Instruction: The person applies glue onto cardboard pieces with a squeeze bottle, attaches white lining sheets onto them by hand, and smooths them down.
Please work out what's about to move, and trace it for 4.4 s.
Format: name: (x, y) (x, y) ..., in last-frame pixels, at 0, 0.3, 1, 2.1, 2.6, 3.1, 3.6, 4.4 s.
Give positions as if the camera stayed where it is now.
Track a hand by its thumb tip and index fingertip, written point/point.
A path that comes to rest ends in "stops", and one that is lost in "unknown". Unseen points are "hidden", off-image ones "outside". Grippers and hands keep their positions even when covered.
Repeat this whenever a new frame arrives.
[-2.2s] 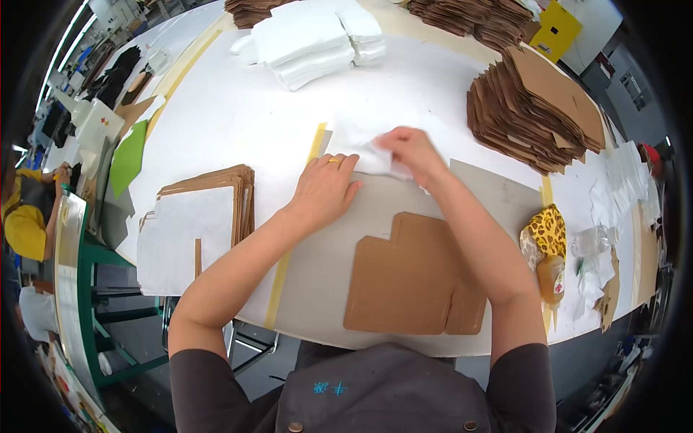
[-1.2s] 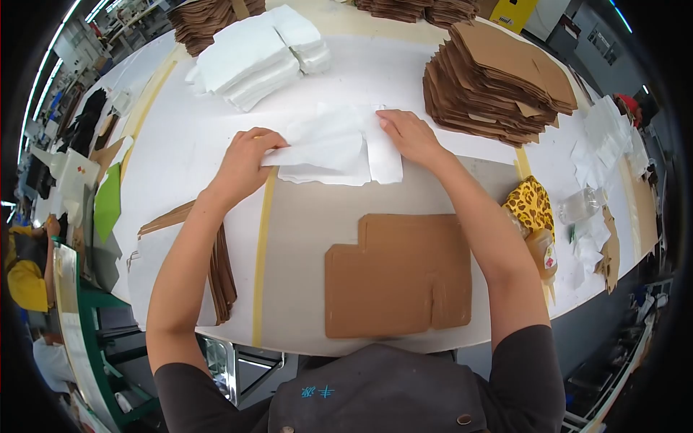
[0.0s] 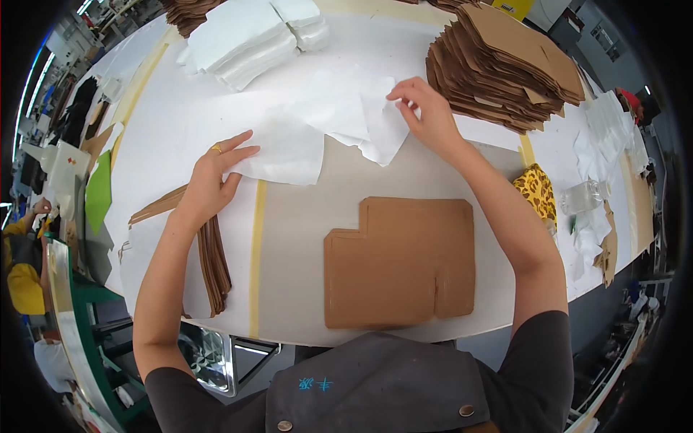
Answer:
white lining sheet: (298, 141) (309, 125) (327, 146) (328, 137) (386, 243) (418, 229) (409, 235) (408, 238)
left hand: (227, 175)/(255, 148) (236, 148)/(252, 134) (265, 175)/(279, 168) (279, 170)/(256, 166) (322, 250)/(310, 208) (336, 253)/(358, 240) (349, 254)/(356, 243) (349, 255)/(356, 242)
right hand: (401, 103)/(390, 78) (365, 133)/(352, 123) (405, 162)/(395, 157) (378, 139)/(386, 133) (467, 269)/(458, 250) (483, 261)/(486, 228) (468, 263)/(463, 232) (468, 265)/(461, 235)

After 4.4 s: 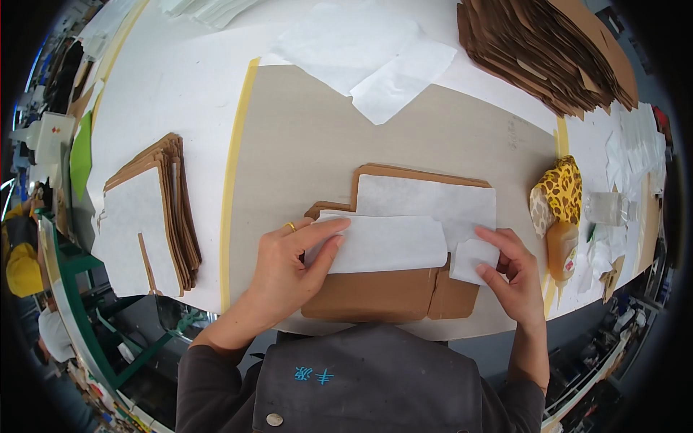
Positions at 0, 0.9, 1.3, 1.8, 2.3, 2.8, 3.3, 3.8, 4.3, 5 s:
white lining sheet: (412, 225) (411, 220) (410, 223) (398, 226) (410, 225) (409, 224) (408, 224) (399, 224) (391, 217) (405, 220)
left hand: (333, 240)/(343, 223) (330, 233)/(343, 215) (333, 238)/(343, 222) (335, 236)/(343, 221) (326, 242)/(333, 223) (318, 240)/(324, 222) (358, 245)/(378, 197) (426, 276)/(452, 221) (450, 242)/(477, 210) (453, 237)/(489, 216)

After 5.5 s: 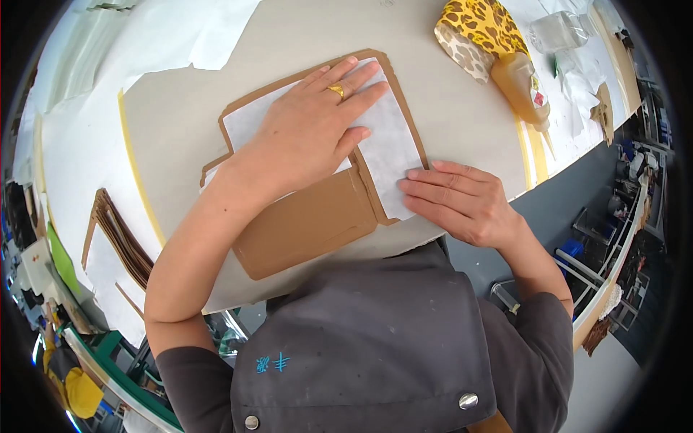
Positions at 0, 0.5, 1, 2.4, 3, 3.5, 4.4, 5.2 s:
white lining sheet: (330, 141) (325, 146) (325, 146) (325, 146) (325, 146) (325, 146) (324, 156) (320, 165)
brown notched cardboard piece: (319, 195) (319, 195) (319, 195) (319, 195) (319, 195) (319, 195) (314, 167) (307, 172)
left hand: (358, 128)/(383, 87) (364, 132)/(383, 85) (360, 137)/(381, 69) (303, 284)/(302, 211) (297, 313)/(307, 263) (328, 288)/(331, 239) (227, 114)/(229, 105) (227, 210)/(221, 186)
right hand: (430, 208)/(414, 198) (423, 245)/(418, 223) (414, 267)/(406, 167) (343, 259)/(293, 171) (406, 295)/(365, 257) (305, 65)/(288, 30) (342, 73)/(332, 58) (386, 117)/(378, 91)

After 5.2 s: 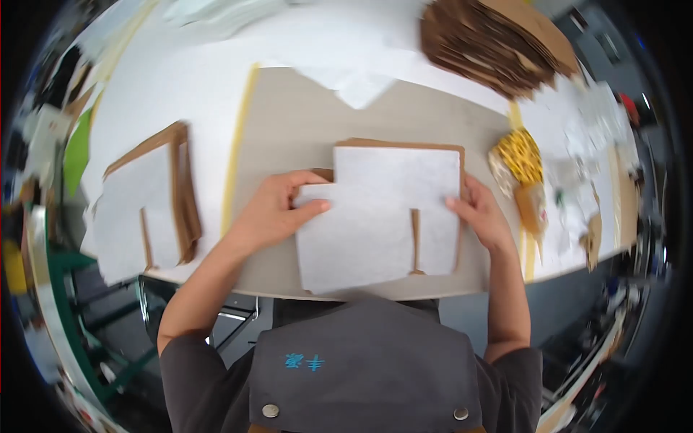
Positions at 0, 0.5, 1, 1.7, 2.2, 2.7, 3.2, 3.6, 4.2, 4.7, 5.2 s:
white lining sheet: (381, 216) (128, 217) (138, 208) stops
brown notched cardboard piece: (381, 214) (130, 215) (141, 207) stops
left hand: (326, 207)/(326, 189) (80, 226)/(74, 206) (290, 224)/(292, 210) (425, 240)/(433, 238) (443, 244)/(455, 239) (440, 240)/(448, 236) (437, 240)/(437, 238) (435, 240)/(442, 235) (432, 236)/(443, 234) (428, 240)/(431, 241) (347, 265)/(351, 268)
right hand: (449, 198)/(447, 180) (161, 191)/(168, 178) (410, 198)/(387, 179) (461, 250)/(455, 214) (465, 243)/(447, 213) (457, 243)/(446, 208) (459, 241)/(443, 207) (460, 235)/(438, 205) (451, 240)/(440, 205) (444, 246)/(445, 209) (533, 208)/(546, 198)

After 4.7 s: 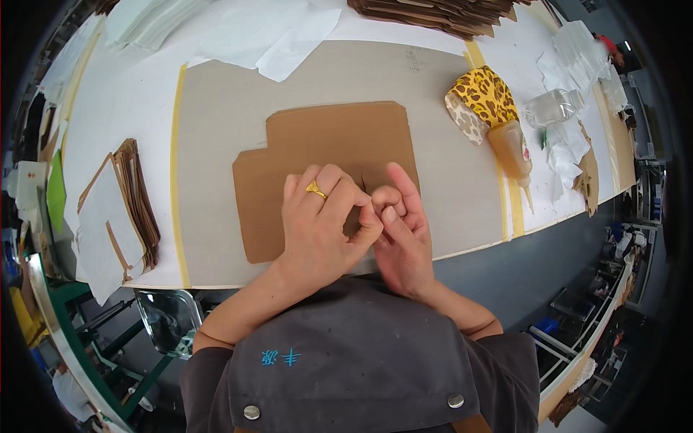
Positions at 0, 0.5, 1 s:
amber glue squeeze bottle: (510, 153) (509, 149) (560, 152)
left hand: (364, 206)/(361, 206) (273, 246)/(272, 249) (233, 186)/(219, 179)
right hand: (385, 210)/(386, 166) (509, 152)/(525, 140) (581, 152)/(552, 122)

